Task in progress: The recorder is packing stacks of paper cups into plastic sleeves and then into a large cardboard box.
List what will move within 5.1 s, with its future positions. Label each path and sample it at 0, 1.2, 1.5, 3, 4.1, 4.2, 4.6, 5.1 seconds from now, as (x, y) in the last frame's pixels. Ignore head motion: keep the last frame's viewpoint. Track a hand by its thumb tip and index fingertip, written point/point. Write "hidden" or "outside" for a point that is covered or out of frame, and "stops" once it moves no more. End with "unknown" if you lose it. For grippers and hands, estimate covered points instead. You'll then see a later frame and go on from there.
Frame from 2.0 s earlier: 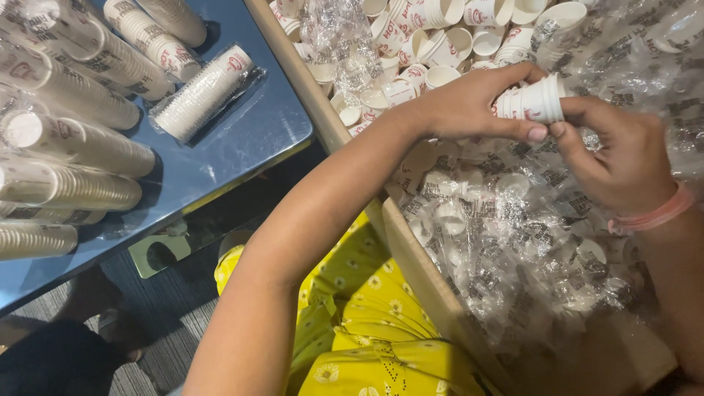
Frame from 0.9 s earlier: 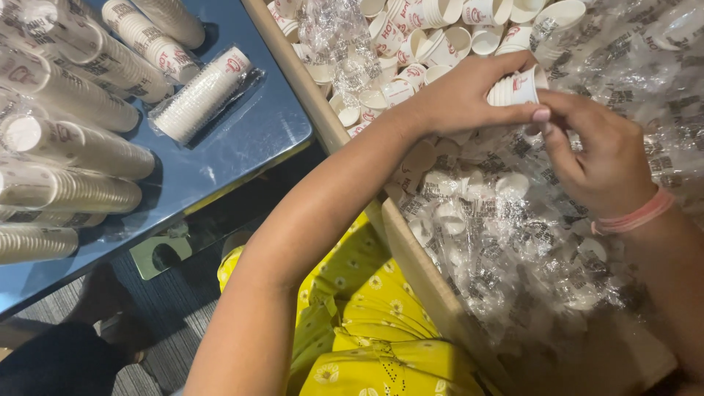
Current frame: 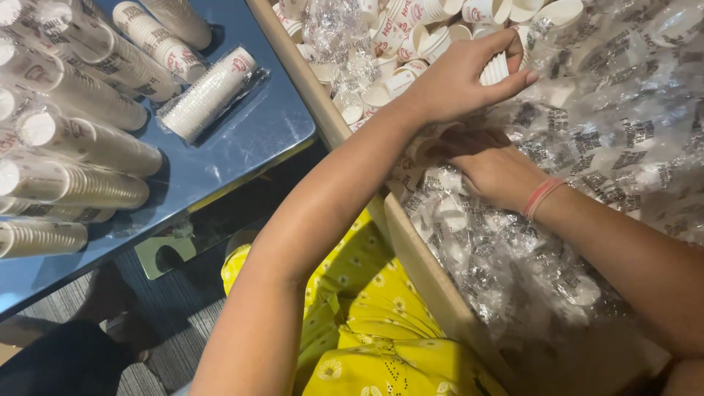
stack of white paper cups: (495, 68) (495, 104) (494, 98) (500, 94) (496, 80) (497, 80) (497, 102) (507, 125)
white paper cup with red print: hidden (522, 97) (538, 83) (541, 76) hidden hidden hidden hidden
white paper cup with red print: hidden (467, 185) (467, 185) (467, 185) (462, 186) (462, 188) (601, 92) (537, 125)
left hand: (533, 82)/(507, 71) (521, 137)/(534, 68) (521, 138)/(540, 65) (519, 150)/(547, 38) (522, 104)/(510, 62) (522, 105)/(511, 63) (519, 125)/(539, 70) (525, 154)/(543, 111)
right hand: (459, 171)/(449, 155) (545, 112)/(541, 103) (549, 116)/(545, 99) (578, 88)/(572, 81) (462, 188)/(460, 167) (466, 180)/(463, 164) (598, 86)/(593, 71) (541, 118)/(541, 86)

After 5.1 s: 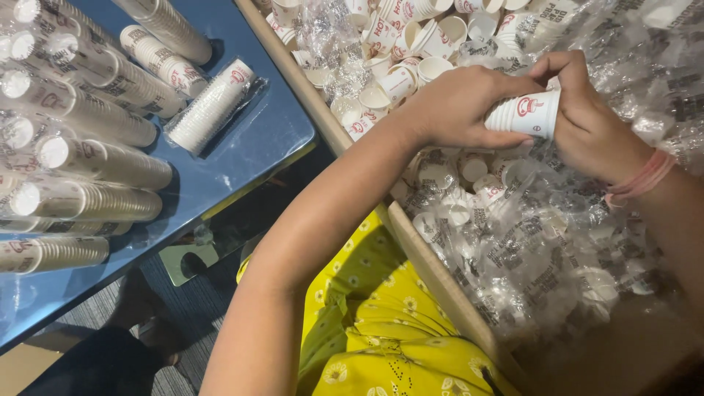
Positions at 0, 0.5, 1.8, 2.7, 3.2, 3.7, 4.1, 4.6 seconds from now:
stack of white paper cups: (506, 116) (512, 87) (474, 43) (477, 46) (462, 34) (467, 44) (478, 67) (504, 127)
short stack of paper cups: hidden hidden hidden hidden hidden (447, 139) (480, 129) (556, 118)
crumpled clear plastic sleeves: (489, 231) (489, 231) (489, 231) (505, 172) (533, 115) (533, 115) hidden hidden
left hand: (525, 145)/(542, 99) (529, 119)/(544, 48) (507, 48)/(490, 24) (510, 49)/(493, 16) (496, 32)/(479, 0) (499, 42)/(482, 12) (508, 74)/(494, 45) (518, 144)/(550, 85)
right hand: (541, 106)/(539, 73) (536, 109)/(538, 99) (456, 183)/(417, 171) (582, 169)/(566, 163) (494, 157)/(473, 141) (459, 166)/(465, 155) (500, 126)/(503, 113) (565, 99)/(572, 80)

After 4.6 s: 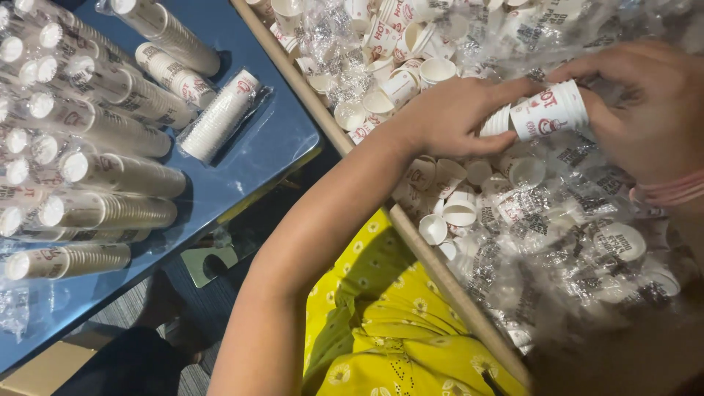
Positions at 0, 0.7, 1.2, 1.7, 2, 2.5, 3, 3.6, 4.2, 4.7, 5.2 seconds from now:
stack of white paper cups: (496, 122) (496, 87) (499, 84) (499, 87) (508, 82) (489, 54) (484, 62) (490, 56) (491, 60) (493, 63) (504, 73)
short stack of paper cups: (549, 110) (530, 76) hidden hidden hidden hidden hidden hidden hidden hidden hidden
white paper cup with red print: hidden hidden hidden hidden hidden (461, 174) (587, 48) hidden hidden hidden hidden
white paper cup with red print: hidden hidden hidden hidden hidden hidden (474, 172) (474, 172) (481, 173) (486, 174) (574, 59)
left hand: (512, 139)/(541, 77) (518, 101)/(516, 63) (525, 109)/(525, 61) (525, 109)/(525, 64) (523, 108)/(526, 54) (519, 68)/(507, 9) (511, 77)/(498, 22) (520, 84)/(518, 19) (513, 80)/(509, 10) (512, 82)/(509, 17) (523, 93)/(524, 26)
right hand: (558, 90)/(561, 70) (567, 87)/(569, 64) (535, 105)/(547, 54) (542, 101)/(553, 50) (566, 86)/(585, 41) (463, 189)/(450, 164) (609, 110)/(609, 87) (540, 114)/(533, 103) (482, 175)/(477, 167) (490, 180)/(477, 167) (583, 60)/(562, 33)

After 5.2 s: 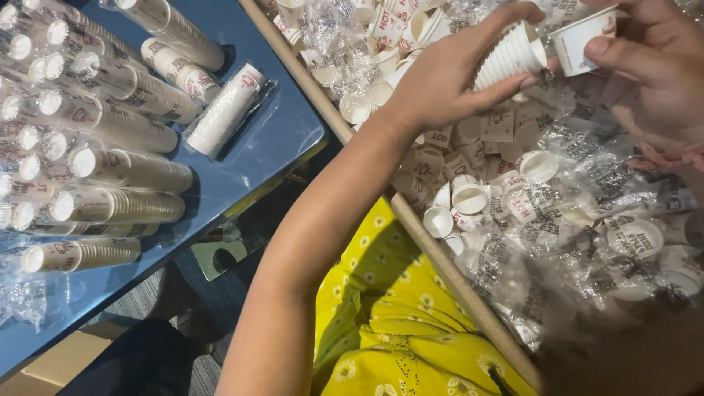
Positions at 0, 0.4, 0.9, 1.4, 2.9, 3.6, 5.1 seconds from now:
stack of white paper cups: (509, 58) (512, 63) (495, 39) (500, 40) (506, 60) (491, 37) (505, 38)
white paper cup with red print: (583, 42) (536, 52) hidden hidden hidden hidden hidden
left hand: (529, 79)/(531, 8) (527, 94)/(544, 5) (511, 61)/outside (515, 65)/outside (522, 88)/outside (508, 63)/outside (520, 70)/(513, 3)
right hand: (593, 42)/(571, 14) (546, 85)/(531, 69) (551, 181)/(525, 172) (521, 164)/(496, 155) (576, 62)/(574, 52) (506, 170)/(486, 169) (480, 184)/(442, 165)

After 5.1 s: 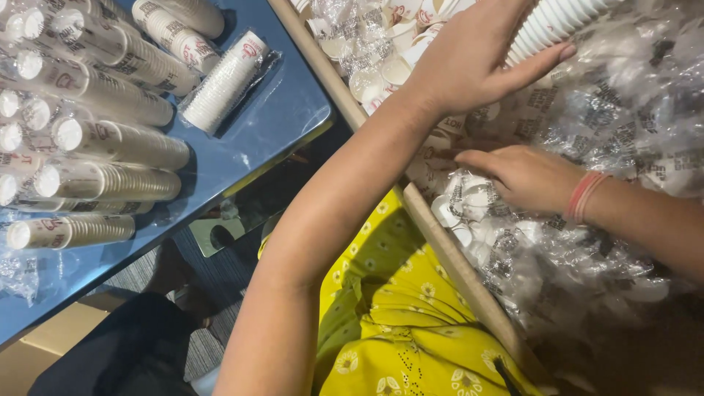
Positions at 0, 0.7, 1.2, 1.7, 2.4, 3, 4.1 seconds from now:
stack of white paper cups: (550, 22) (518, 16) (555, 50) (533, 25) (527, 22) (520, 7) (572, 55)
white paper cup with red print: hidden (564, 59) (596, 26) hidden hidden hidden hidden
white paper cup with red print: hidden hidden hidden (455, 190) (451, 174) (578, 69) (647, 36)
clear printed plastic sleeve: (473, 204) (473, 204) (473, 204) (473, 204) (473, 204) (508, 112) (467, 170)
left hand: (563, 59)/outside (540, 35)/outside (546, 87)/outside (549, 43)/outside (543, 38)/outside (539, 24)/outside (553, 93)/(590, 2)
right hand: (498, 179)/(459, 157) (618, 39)/(609, 41) (626, 45)/(632, 44) (497, 191)/(457, 174) (491, 180)/(459, 147) (551, 120)/(583, 65) (633, 54)/outside

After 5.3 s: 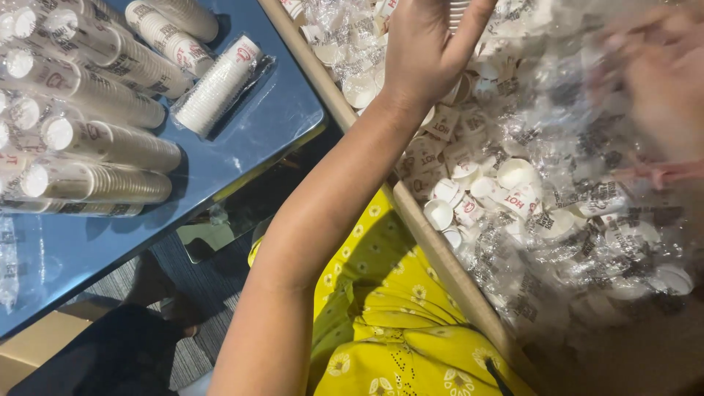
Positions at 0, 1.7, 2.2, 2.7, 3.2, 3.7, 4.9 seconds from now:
stack of white paper cups: (459, 13) (568, 62) (543, 85) (547, 90) (536, 48) (514, 45) (218, 136)
left hand: outside (541, 104)/(574, 24) (518, 114)/(564, 40) (518, 100)/(595, 74) (524, 141)/outside (529, 97)/outside (257, 158)/(196, 137)

